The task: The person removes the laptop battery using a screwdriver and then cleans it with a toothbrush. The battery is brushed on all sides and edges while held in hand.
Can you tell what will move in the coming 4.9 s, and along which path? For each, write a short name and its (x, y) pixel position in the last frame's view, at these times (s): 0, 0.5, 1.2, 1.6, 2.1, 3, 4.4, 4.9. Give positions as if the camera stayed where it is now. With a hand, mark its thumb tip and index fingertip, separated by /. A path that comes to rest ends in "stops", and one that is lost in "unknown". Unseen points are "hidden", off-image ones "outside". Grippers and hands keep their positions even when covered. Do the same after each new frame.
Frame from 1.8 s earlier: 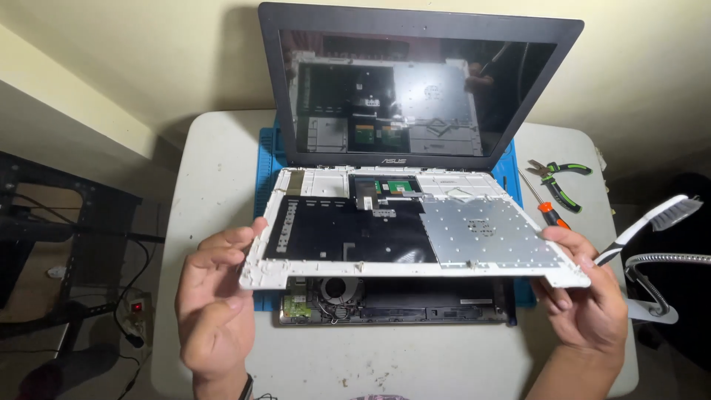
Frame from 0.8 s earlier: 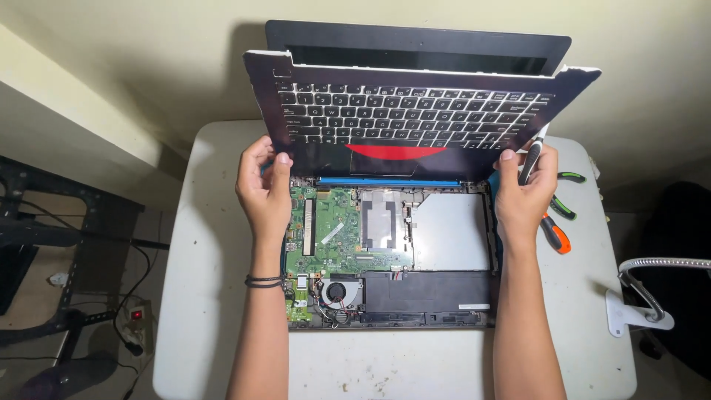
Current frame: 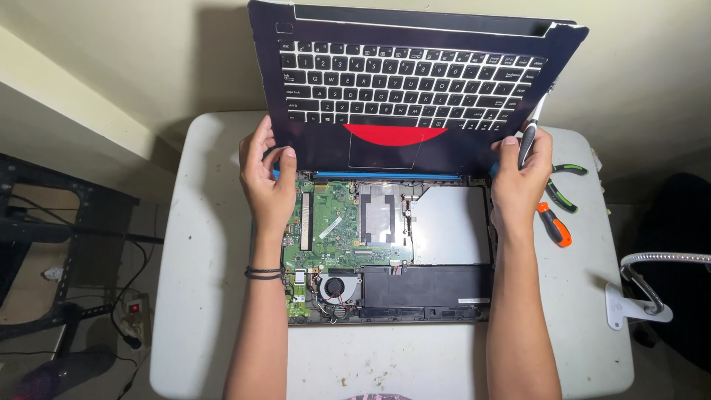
black and white toothbrush: (532, 127) (538, 124) (532, 132) (475, 197) (382, 207) (355, 215) stops
long black screwdriver with blue cap: (501, 194) (501, 194) (501, 194) (501, 194) (501, 194) (507, 251) stops
small yellow and black screwdriver: hidden hidden hidden hidden (513, 247) (513, 247) (516, 240) (525, 233)
left hand: (287, 150)/(266, 119) (284, 152)/(270, 128) (281, 155)/(274, 139) (286, 166)/(275, 149) (383, 213)/(384, 203) (351, 194)/(357, 209) (348, 193)/(350, 209) (351, 196)/(351, 212)
right hand: (514, 140)/(518, 128) (526, 131)/(525, 125) (518, 148)/(516, 139) (483, 217)/(477, 199) (402, 231)/(394, 206) (513, 281)/(516, 270) (510, 271)/(507, 263) (514, 273)/(509, 287)

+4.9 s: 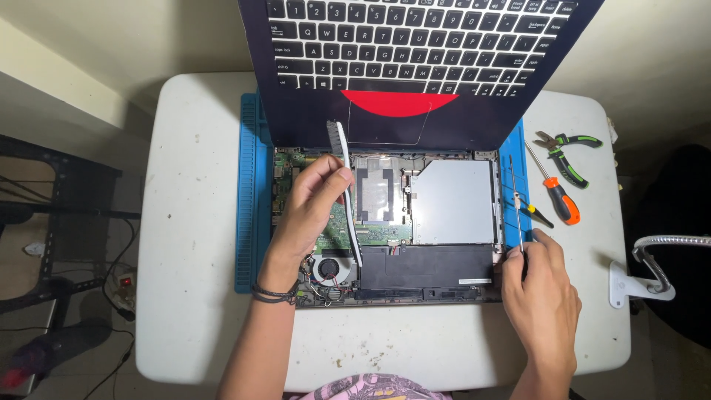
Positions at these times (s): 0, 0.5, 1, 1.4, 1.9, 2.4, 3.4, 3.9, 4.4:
black and white toothbrush: (347, 191) (364, 207) (345, 209) (340, 213) (347, 211) (324, 194) (338, 198) (371, 215) (488, 218)
long black screwdriver with blue cap: (519, 228) (492, 235) (403, 243) (427, 241) (437, 212) (527, 208) (471, 231) (405, 230) (514, 232)
small yellow and black screwdriver: (534, 212) (454, 205) (394, 220) (382, 229) (397, 229) (483, 220) (506, 225) stops
left hand: (347, 171)/(347, 190) (392, 216)/(404, 192) (396, 228)/(413, 199) (388, 206)/(392, 206) (392, 213)/(394, 208) (333, 168)/(343, 167) (331, 166)/(353, 179) (373, 186)/(395, 204) (348, 179)/(373, 170)
right hand: (521, 254)/(513, 268) (498, 284)/(475, 289) (425, 283)/(404, 296) (439, 289)/(416, 296) (410, 249)/(413, 240) (496, 243)/(498, 241) (448, 254)/(447, 248) (394, 259)/(395, 249) (499, 261)/(495, 261)

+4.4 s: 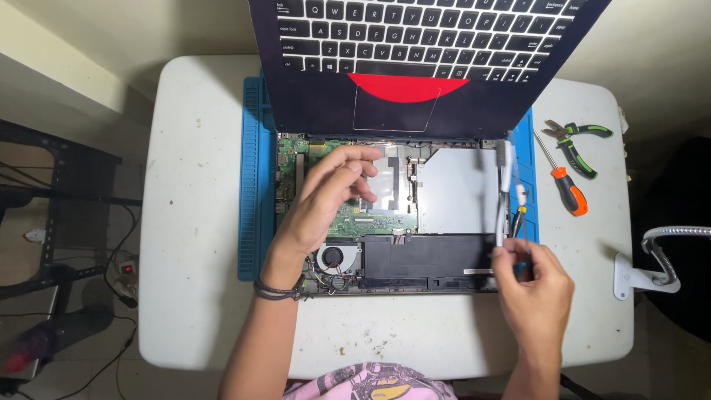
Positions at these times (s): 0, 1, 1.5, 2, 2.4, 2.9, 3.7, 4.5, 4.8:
long black screwdriver with blue cap: (521, 222) (545, 220) (437, 223) (434, 193) (497, 217) (497, 254) (493, 253) (488, 252) (487, 243)
left hand: (354, 166)/(379, 157) (371, 183)/(383, 183) (389, 189)/(404, 181) (352, 163)/(368, 165) (376, 194)/(389, 191) (347, 177)/(356, 173) (369, 189)/(379, 186) (370, 190)/(380, 188) (411, 214)/(436, 204)
right hand: (505, 252)/(501, 251) (526, 252)/(526, 251) (458, 258)/(444, 226) (501, 235)/(497, 208) (579, 227)/(562, 220) (550, 263)/(565, 253) (539, 260)/(544, 254) (531, 260)/(535, 254) (504, 225)/(483, 250)

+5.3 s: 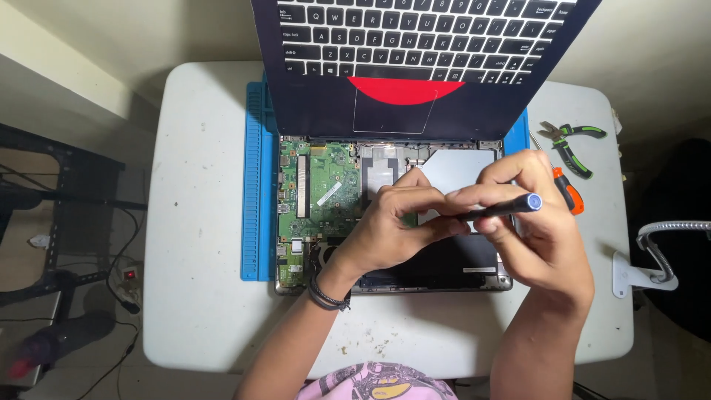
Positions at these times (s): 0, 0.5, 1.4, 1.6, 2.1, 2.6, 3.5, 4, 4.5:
long black screwdriver with blue cap: (461, 217) (465, 199) (461, 192) (460, 191) (461, 191) (464, 188) (480, 181) (515, 164) (497, 162)
left hand: (461, 229)/(467, 205) (444, 213)/(460, 195) (447, 207)/(451, 200) (442, 207)/(449, 197) (445, 209)/(446, 201) (443, 211)/(446, 199) (412, 186)/(425, 188) (391, 214)/(400, 206) (395, 196)/(399, 181)
right hand: (485, 216)/(455, 193) (500, 183)/(524, 124) (498, 182)/(515, 127) (498, 169)/(518, 125) (510, 198)/(527, 122) (494, 166)/(532, 121) (510, 162)/(561, 102) (574, 141)/(649, 108) (549, 144)/(614, 113)

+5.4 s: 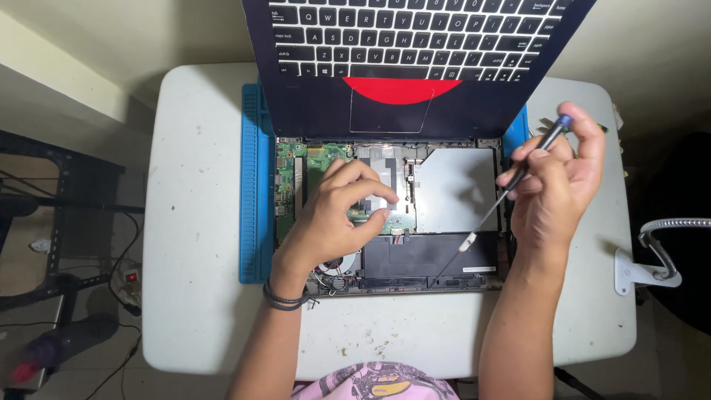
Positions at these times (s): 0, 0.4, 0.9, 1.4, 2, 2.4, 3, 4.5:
long black screwdriver with blue cap: (502, 197) (482, 222) (459, 220) (451, 216) stops
left hand: (384, 208)/(393, 203) (383, 233)/(385, 232) (391, 240)/(384, 237) (392, 242)/(386, 238) (390, 243)/(386, 239) (390, 242)/(386, 239) (390, 248)/(385, 242) (362, 220)/(374, 221)
right hand: (538, 149)/(562, 113) (480, 170)/(489, 132) (445, 172)/(471, 139) (437, 186)/(443, 185) (414, 236)/(405, 241) (415, 239)/(404, 242) (413, 235)/(404, 246) (404, 239)/(400, 238)

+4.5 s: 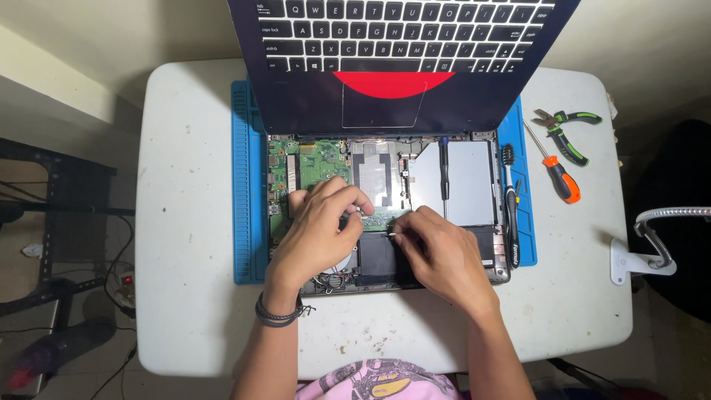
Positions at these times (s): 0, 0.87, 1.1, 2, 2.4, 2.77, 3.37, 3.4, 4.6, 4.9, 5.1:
long black screwdriver with blue cap: (446, 209) (439, 198) (419, 179) (395, 186) (393, 191) (382, 187) (380, 203) (381, 212) (370, 199) (377, 196) (376, 202)
left hand: (357, 217)/(369, 218) (385, 206)/(392, 191) (380, 199)/(393, 195) (379, 202)/(384, 203) (376, 205)/(384, 203) (379, 199)/(394, 202) (367, 229)/(381, 222) (367, 229)/(382, 221) (371, 214)/(371, 193) (372, 221)/(375, 210) (376, 222)/(368, 209)
right hand: (400, 235)/(396, 233) (439, 178)/(440, 161) (437, 160)/(434, 143) (418, 168)/(416, 158) (411, 179)/(407, 170) (389, 183)/(383, 174) (372, 216)/(357, 224) (374, 220)/(357, 230) (382, 205)/(369, 162) (375, 206)/(357, 143) (367, 222)/(361, 168)

